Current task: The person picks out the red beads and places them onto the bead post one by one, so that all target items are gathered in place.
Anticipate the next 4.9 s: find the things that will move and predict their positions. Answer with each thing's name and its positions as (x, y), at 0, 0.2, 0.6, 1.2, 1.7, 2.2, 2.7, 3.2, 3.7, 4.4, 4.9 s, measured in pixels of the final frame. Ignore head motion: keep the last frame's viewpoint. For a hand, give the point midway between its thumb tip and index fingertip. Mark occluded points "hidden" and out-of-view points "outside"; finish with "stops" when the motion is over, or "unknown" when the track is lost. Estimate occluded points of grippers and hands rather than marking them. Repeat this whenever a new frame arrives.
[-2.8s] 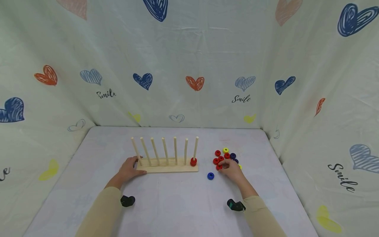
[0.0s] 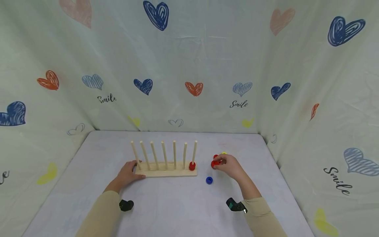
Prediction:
red bead: (214, 163) (213, 162) (212, 158) (210, 153) (207, 149) (204, 146) (202, 143) (200, 141) (198, 139) stops
right hand: (213, 165) (211, 163) (211, 159) (208, 154) (205, 151) (203, 147) (200, 144) (198, 141) (196, 139) stops

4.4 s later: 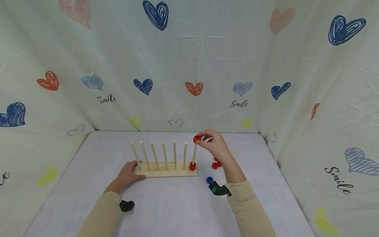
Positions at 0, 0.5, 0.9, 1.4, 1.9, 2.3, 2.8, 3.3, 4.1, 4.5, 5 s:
red bead: (197, 139) (196, 140) (197, 141) (196, 142) (196, 142) (196, 142) (193, 162) stops
right hand: (195, 139) (194, 141) (194, 142) (194, 142) (194, 143) (194, 144) (194, 144) (196, 145) (202, 151) (205, 154) (208, 158)

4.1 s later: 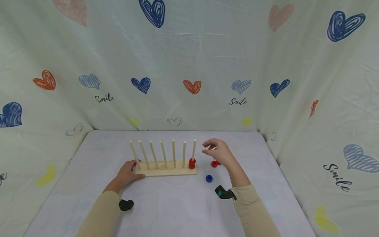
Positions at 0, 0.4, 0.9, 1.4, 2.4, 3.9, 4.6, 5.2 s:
right hand: (201, 150) (204, 153) (207, 156) (210, 159) (212, 163) stops

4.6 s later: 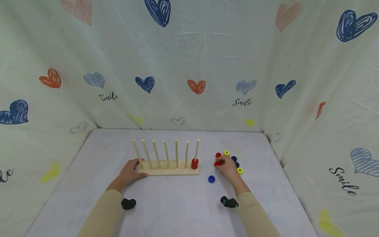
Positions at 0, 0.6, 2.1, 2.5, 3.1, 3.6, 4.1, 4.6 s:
red bead: (217, 165) (216, 164) (217, 165) (216, 165) (216, 162) (214, 160) (213, 156) (213, 154)
right hand: (214, 166) (215, 166) (214, 167) (214, 166) (214, 163) (212, 161) (211, 158) (210, 156)

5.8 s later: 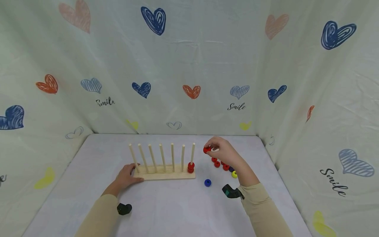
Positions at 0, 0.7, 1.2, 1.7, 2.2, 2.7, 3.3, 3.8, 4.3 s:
red bead: (207, 149) (204, 144) (201, 142) (198, 142) (195, 141) (194, 142) stops
right hand: (204, 152) (202, 146) (198, 144) (195, 143) (192, 144) stops

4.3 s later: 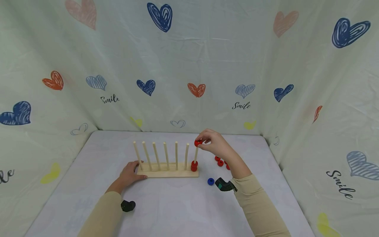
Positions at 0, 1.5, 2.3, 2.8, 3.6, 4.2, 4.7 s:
red bead: (198, 143) (195, 161) stops
right hand: (195, 145) (195, 146) (201, 148) (206, 152) (210, 158) (212, 160) (214, 162)

